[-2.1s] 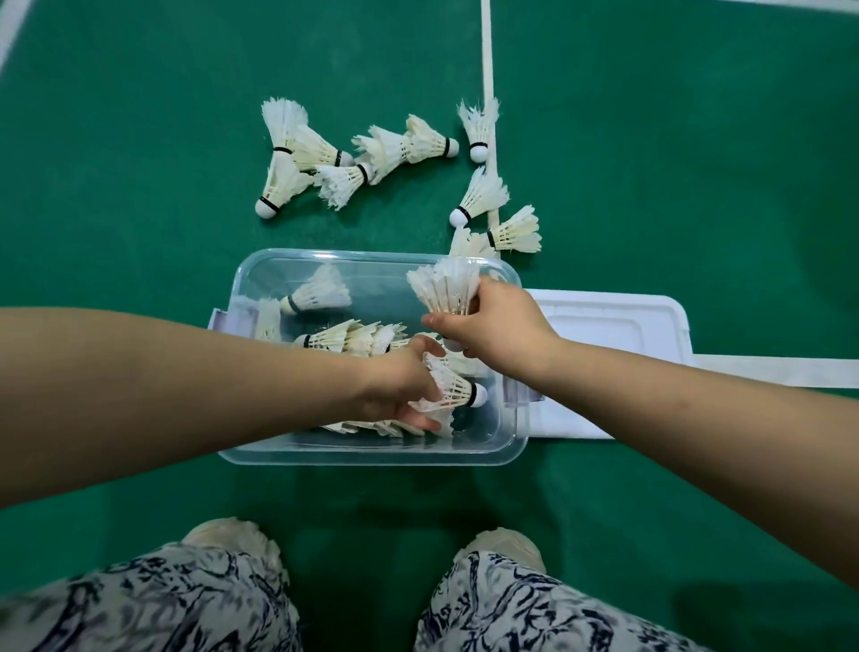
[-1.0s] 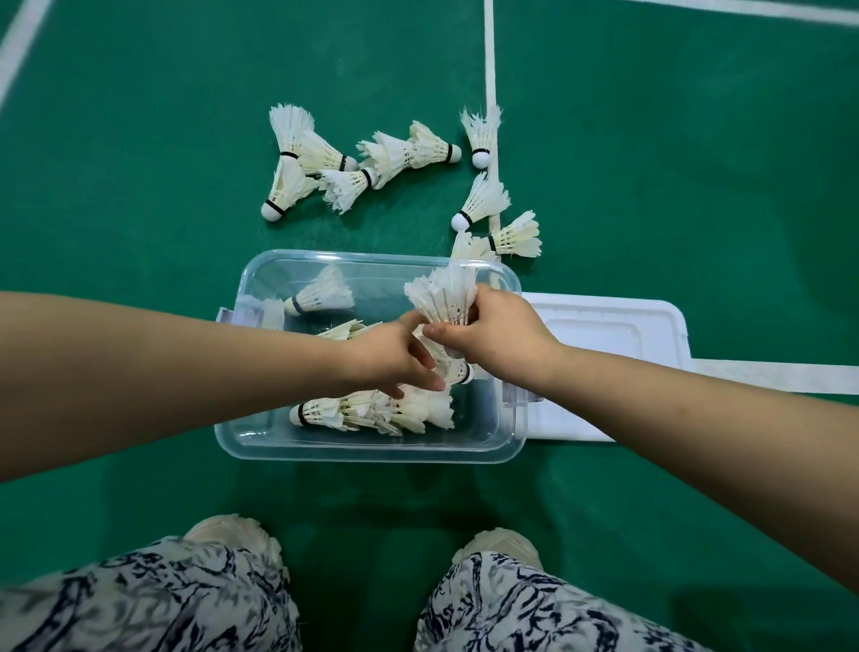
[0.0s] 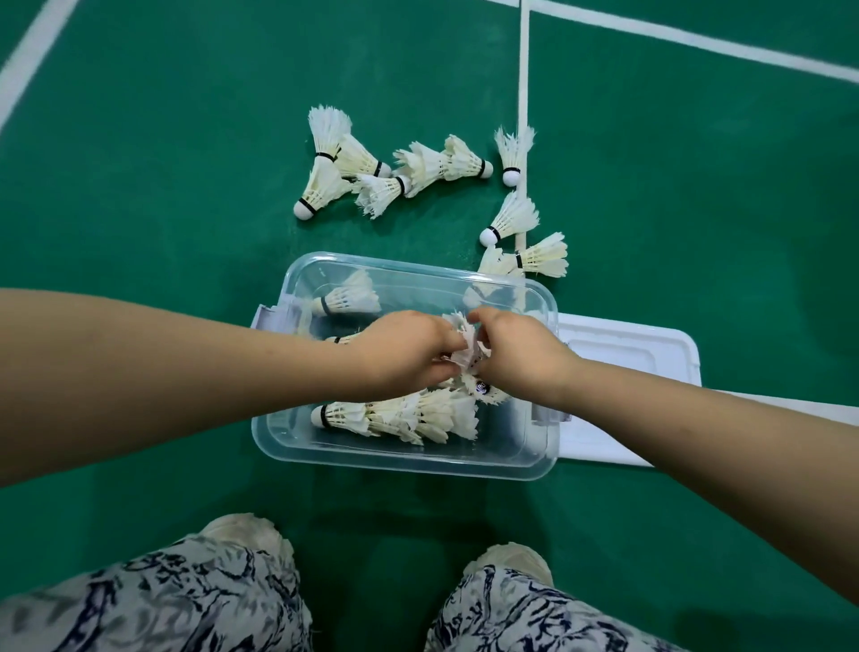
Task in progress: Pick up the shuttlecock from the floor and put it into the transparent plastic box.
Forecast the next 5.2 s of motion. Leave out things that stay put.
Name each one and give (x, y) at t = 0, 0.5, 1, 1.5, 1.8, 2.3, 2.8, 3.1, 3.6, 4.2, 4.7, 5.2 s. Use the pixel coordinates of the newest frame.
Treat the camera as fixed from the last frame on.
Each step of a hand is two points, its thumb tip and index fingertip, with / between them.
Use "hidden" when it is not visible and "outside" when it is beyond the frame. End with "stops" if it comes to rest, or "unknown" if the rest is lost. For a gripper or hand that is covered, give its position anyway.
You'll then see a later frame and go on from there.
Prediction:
white feather shuttlecock: (464, 343) (461, 375) (470, 372) stops
cream feather shuttlecock: (493, 272) (493, 272) (493, 272) (493, 272) (493, 272) (496, 276) (493, 256) (503, 232) (499, 294) (432, 366) (423, 380) (430, 379)
white feather shuttlecock: (511, 219) (511, 219) (511, 219) (511, 219) (511, 219) (511, 219) (515, 212) (537, 175) (543, 179) (470, 280) (453, 311) (444, 308)
cream feather shuttlecock: (542, 257) (542, 257) (542, 257) (542, 257) (542, 257) (542, 257) (528, 239) (548, 211) (577, 246) (498, 331) (486, 358) (476, 348)
left hand: (463, 362)/(452, 354) (452, 398)/(424, 384) (460, 390)/(441, 364) (498, 252)/(484, 258) (512, 216)/(501, 219) (505, 280)/(498, 255) (501, 259)/(489, 245) (508, 235)/(498, 218) (499, 284)/(479, 254) (426, 362)/(402, 378) (420, 410)/(394, 396) (407, 379)/(385, 329)
right hand: (478, 359)/(466, 321) (498, 341)/(465, 311) (509, 331)/(477, 314) (532, 269)/(508, 265) (532, 215)/(516, 209) (521, 224)/(539, 212) (524, 210)/(531, 224) (549, 183)/(555, 196) (566, 188)/(571, 203) (484, 288)/(506, 305) (469, 318)/(482, 329) (460, 311)/(468, 309)

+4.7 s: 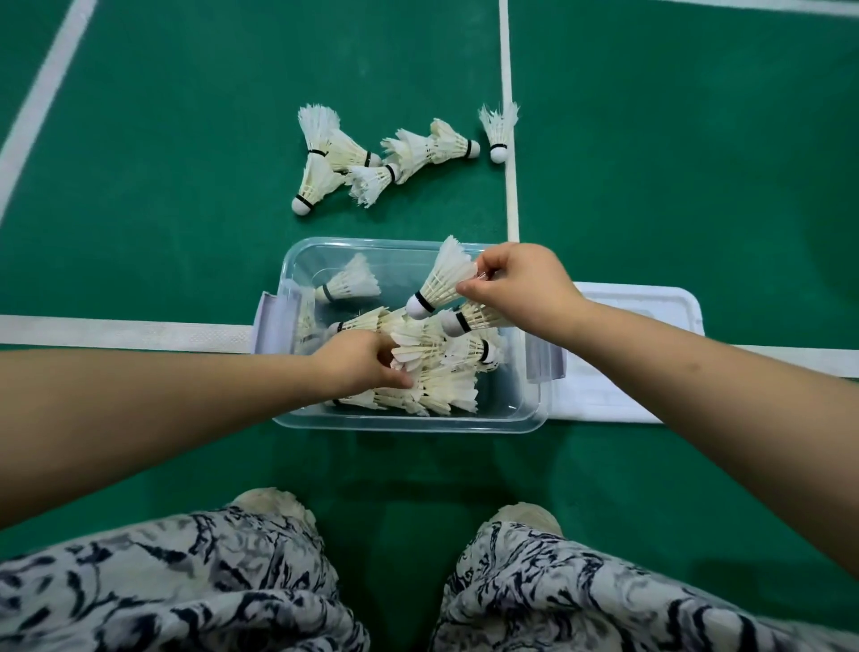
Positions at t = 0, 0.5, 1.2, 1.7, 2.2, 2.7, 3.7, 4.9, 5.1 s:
white feather shuttlecock: (442, 280) (432, 277) (358, 300) (384, 328) (399, 334) (397, 345) stops
cream feather shuttlecock: (472, 317) (461, 307) (399, 296) (431, 287) (443, 285) (393, 292) (352, 324) (366, 348) (354, 348)
left hand: (420, 378)/(396, 368) (403, 347)/(381, 304) (363, 308)/(349, 299) (379, 326)/(360, 336) (393, 338)/(377, 348) (368, 292)/(371, 242) (341, 305)/(321, 312) (347, 342)/(346, 331) (340, 308)/(336, 280)
right hand: (456, 284)/(470, 293) (445, 277)/(454, 275) (384, 284)/(370, 260) (418, 268)/(408, 248) (447, 277)/(425, 259) (406, 273)/(379, 234) (358, 264)/(347, 243) (458, 286)/(435, 278) (459, 276)/(436, 272)

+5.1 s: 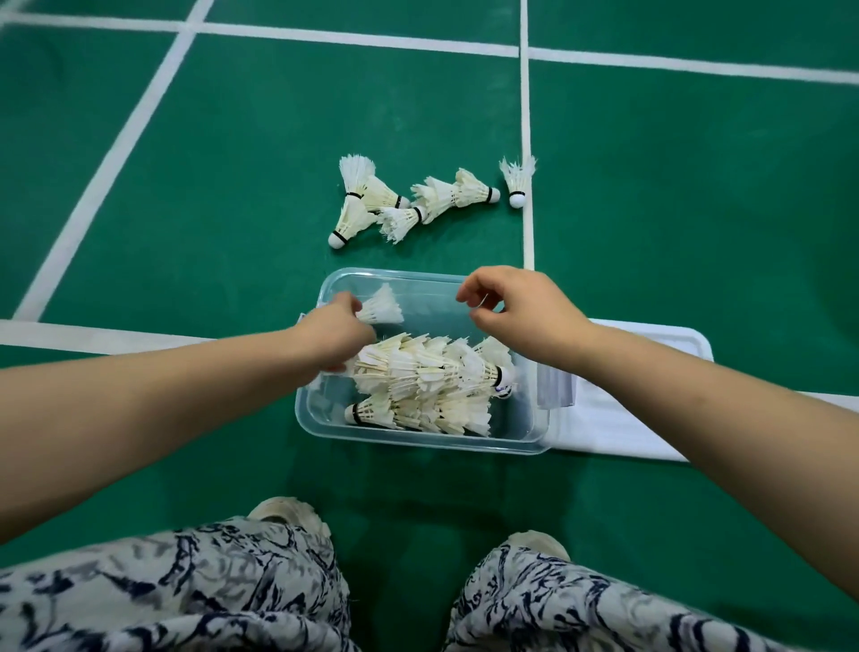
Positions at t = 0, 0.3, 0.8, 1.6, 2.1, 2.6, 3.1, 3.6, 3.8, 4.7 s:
cream feather shuttlecock: (381, 196) (381, 196) (381, 196) (393, 206) (398, 170) (398, 258) (408, 320) (365, 320) (350, 290) (348, 286)
white feather shuttlecock: (400, 222) (400, 222) (400, 222) (409, 241) (415, 208) (403, 304) (401, 355) (366, 344) (352, 319) (355, 311)
white feather shuttlecock: (429, 200) (429, 200) (429, 200) (446, 212) (461, 223) (476, 266) (436, 314) (400, 304) (381, 271) (368, 262)
cream feather shuttlecock: (442, 192) (442, 192) (442, 192) (454, 199) (465, 204) (490, 235) (446, 277) (444, 249) (478, 264) (385, 338)
left hand: (366, 330)/(364, 306) (354, 226)/(363, 235) (396, 220)/(383, 173) (394, 222)/(400, 219) (389, 189)/(391, 189) (381, 273)/(383, 272) (401, 313)/(430, 279) (367, 300)/(373, 292) (344, 279)/(352, 268) (324, 279)/(333, 268)
right hand: (475, 305)/(454, 301) (479, 227)/(463, 223) (452, 223)/(441, 182) (423, 232)/(418, 217) (451, 218)/(448, 178) (466, 231)/(485, 185) (421, 279)/(442, 254) (460, 232)/(461, 260) (498, 246)/(505, 281) (373, 331)/(389, 341)

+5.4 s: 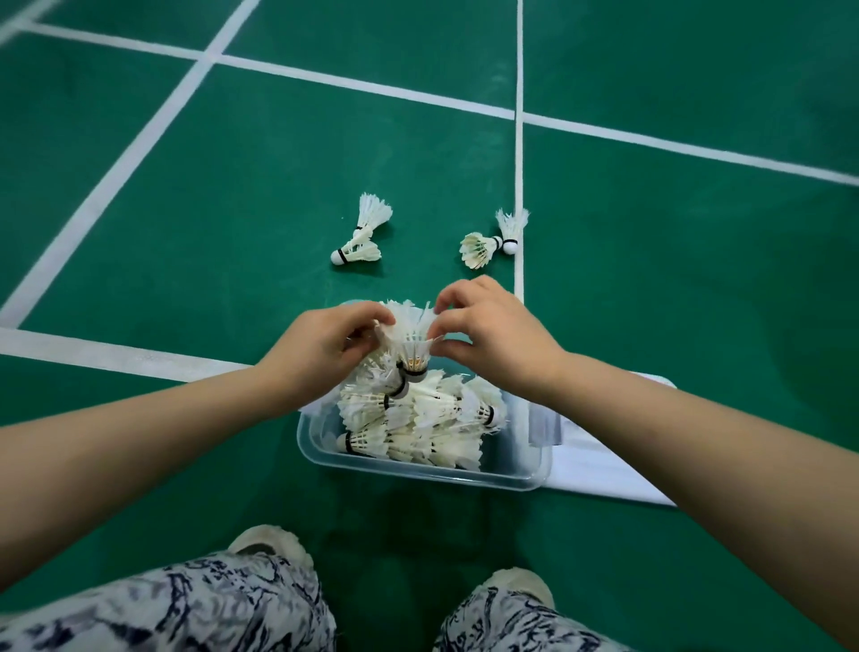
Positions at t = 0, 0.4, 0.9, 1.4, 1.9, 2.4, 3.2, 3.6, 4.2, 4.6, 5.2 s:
cream feather shuttlecock: (380, 352) (364, 332) (355, 338) (362, 347) (400, 359) (397, 363) (376, 366) (379, 368) (428, 406) (475, 389) (439, 360)
white feather shuttlecock: (380, 378) (363, 365) (355, 368) (359, 378) (421, 390) (489, 352) (417, 357) (409, 358) stops
white feather shuttlecock: (411, 339) (443, 342) (408, 359) (407, 356) (407, 356) (407, 356) (407, 356) (407, 356) hidden hidden hidden
left hand: (379, 338)/(393, 318) (362, 329)/(378, 292) (349, 333)/(365, 301) (354, 339)/(369, 317) (421, 359)/(420, 337) (392, 344)/(396, 332) (361, 346)/(371, 329) (365, 349)/(379, 326) (442, 376)/(453, 356) (445, 359)/(465, 305) (384, 343)/(400, 299)
right hand: (426, 344)/(426, 337) (455, 344)/(467, 370) (416, 362)/(425, 378) (413, 346)/(425, 315) (418, 411)/(398, 362) (490, 347)/(496, 359) (432, 367)/(437, 382) (431, 361)/(432, 330) (442, 388)/(440, 378) (484, 377)/(493, 390) (458, 351)/(459, 375)

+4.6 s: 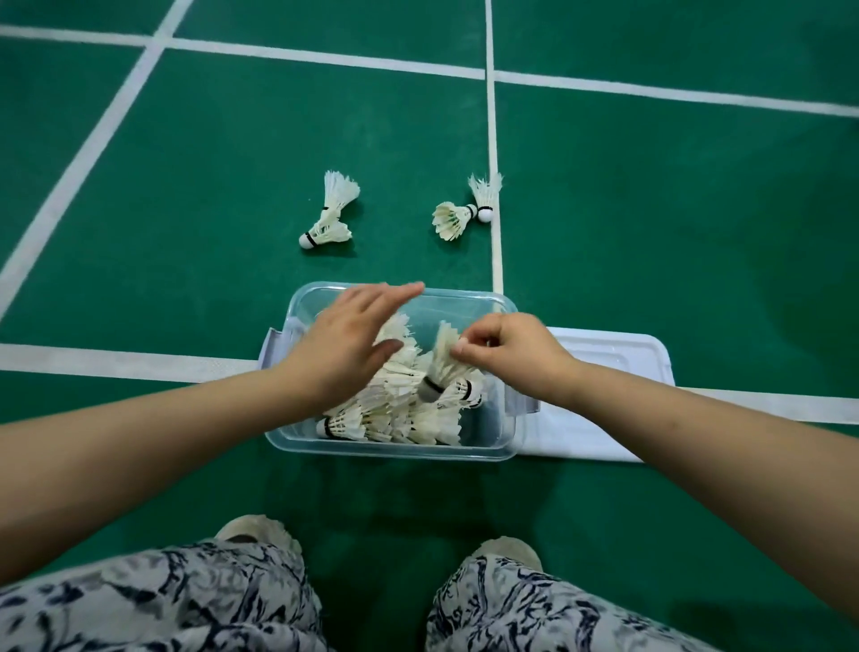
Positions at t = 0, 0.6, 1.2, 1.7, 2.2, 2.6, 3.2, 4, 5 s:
white feather shuttlecock: (338, 194) (338, 194) (338, 194) (338, 194) (338, 194) (338, 194) (338, 194) (352, 202) (468, 322)
cream feather shuttlecock: (326, 233) (326, 233) (326, 233) (326, 233) (326, 233) (326, 233) (328, 228) (331, 232) (391, 327)
cream feather shuttlecock: (444, 362) (410, 336) (412, 339) (411, 340) (411, 340) (411, 340) (411, 340) (411, 340) hidden
left hand: (403, 334)/(419, 275) (344, 322)/(357, 275) (326, 331)/(338, 280) (329, 299)/(355, 249) (353, 209)/(362, 184) (324, 214)/(310, 159) (329, 247)/(311, 194) (329, 246)/(334, 211) (378, 342)/(405, 297)
right hand: (447, 349)/(459, 361) (425, 325)/(427, 349) (415, 317)/(429, 340) (417, 285)/(422, 260) (418, 212)/(426, 203) (404, 200)/(413, 184) (340, 205)/(344, 175) (349, 205)/(359, 212) (484, 305)/(487, 317)

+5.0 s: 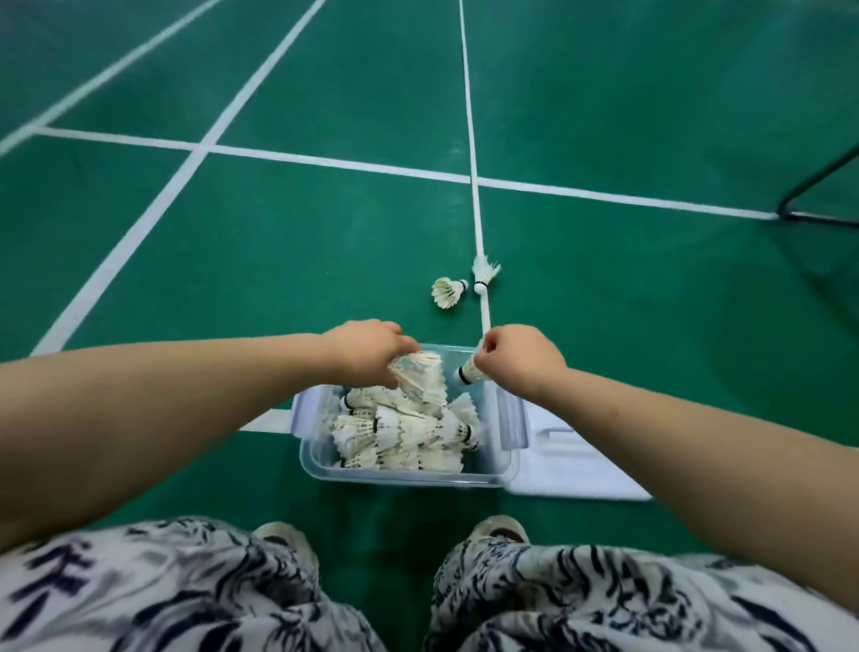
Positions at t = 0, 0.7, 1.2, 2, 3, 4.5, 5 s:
white feather shuttlecock: (474, 368) (437, 385) stops
cream feather shuttlecock: (413, 371) (409, 388) (414, 376) (369, 454) (357, 456) stops
frayed white shuttlecock: (485, 274) (485, 274) (485, 274) (485, 274) (485, 274) (477, 298) (498, 279)
left hand: (403, 383)/(423, 349) (401, 405)/(403, 384) (411, 395)/(403, 376) (369, 459)/(379, 420) (414, 346)/(417, 349) (455, 293)/(448, 288) (473, 262)/(453, 269)
right hand: (486, 354)/(488, 364) (455, 386)/(451, 398) (417, 361)/(429, 385) (374, 454)/(379, 463) (425, 343)/(423, 352) (483, 276)/(473, 275) (495, 255)/(485, 254)

